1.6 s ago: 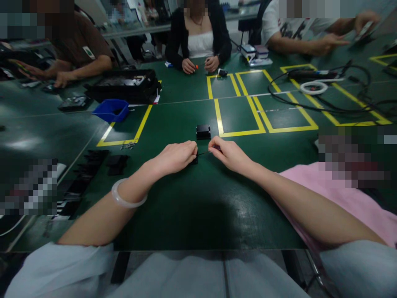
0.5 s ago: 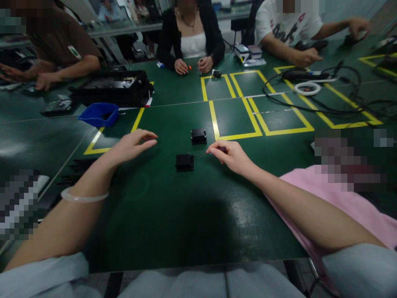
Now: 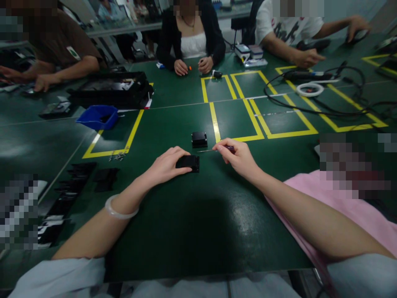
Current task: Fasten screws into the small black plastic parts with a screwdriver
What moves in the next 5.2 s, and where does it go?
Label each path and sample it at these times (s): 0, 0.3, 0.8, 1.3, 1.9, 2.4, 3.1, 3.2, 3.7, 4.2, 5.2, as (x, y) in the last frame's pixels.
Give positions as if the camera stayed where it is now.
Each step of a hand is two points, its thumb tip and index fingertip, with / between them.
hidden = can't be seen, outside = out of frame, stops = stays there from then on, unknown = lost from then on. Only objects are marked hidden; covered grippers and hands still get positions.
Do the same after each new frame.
black plastic cover: (187, 161) (189, 148) (172, 149) (175, 149) (181, 154) (182, 155) (182, 155) (181, 155) (181, 155) (181, 155) (185, 186)
left hand: (192, 169)/(191, 159) (194, 157)/(193, 149) (168, 147)/(185, 151) (171, 149)/(188, 157) (184, 163)/(183, 150) (184, 163)/(182, 151) (183, 164)/(180, 152) (183, 164)/(180, 153) (184, 164)/(180, 153) (184, 164)/(180, 152) (184, 192)/(182, 175)
right hand: (217, 146)/(215, 152) (221, 139)/(219, 145) stops

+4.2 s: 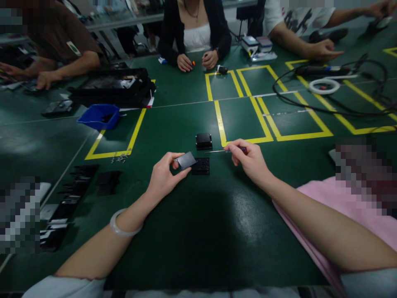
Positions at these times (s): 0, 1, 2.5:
small purple-handled screwdriver: (228, 150) (228, 148) (238, 144)
black plastic cover: (186, 161) (190, 193) (213, 173)
left hand: (188, 168)/(184, 155) (188, 198)/(186, 179) (217, 177)/(219, 165)
right hand: (228, 145)/(226, 151) (230, 143)/(226, 149) (236, 142)/(236, 142)

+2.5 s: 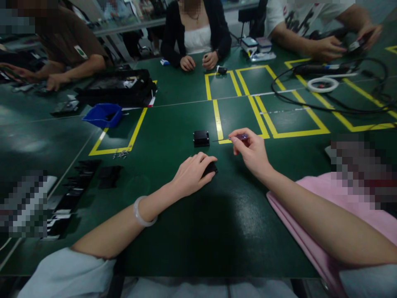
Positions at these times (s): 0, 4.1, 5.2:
small purple-handled screwdriver: (232, 139) (200, 134) (201, 136)
right hand: (230, 138)/(230, 138) (198, 145)/(195, 133) (200, 151)/(196, 139)

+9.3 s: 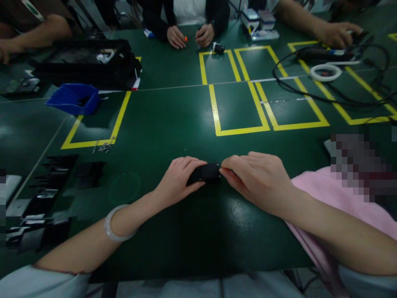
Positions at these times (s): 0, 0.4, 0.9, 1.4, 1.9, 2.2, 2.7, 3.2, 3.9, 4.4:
small purple-handled screwdriver: (226, 171) (228, 167) (223, 170) (225, 162) (226, 155) (219, 144) (222, 150) (221, 152) (224, 157) (224, 159)
black plastic housing with screws: (210, 173) (209, 173) (209, 173) (209, 173) (209, 170) (207, 163) stops
left hand: (203, 181)/(206, 165) (199, 185)/(201, 164) (206, 182)/(208, 165) (208, 182)/(208, 167) (209, 177)/(206, 165) (207, 170)/(205, 158) stops
right hand: (222, 169)/(227, 176) (227, 166)/(220, 167) (223, 164)/(230, 170) (219, 163)/(230, 168) (220, 152)/(224, 149) (217, 141)/(213, 136) (223, 147)/(219, 145) (218, 151)/(215, 148) (219, 153)/(219, 150) (218, 155)/(218, 151)

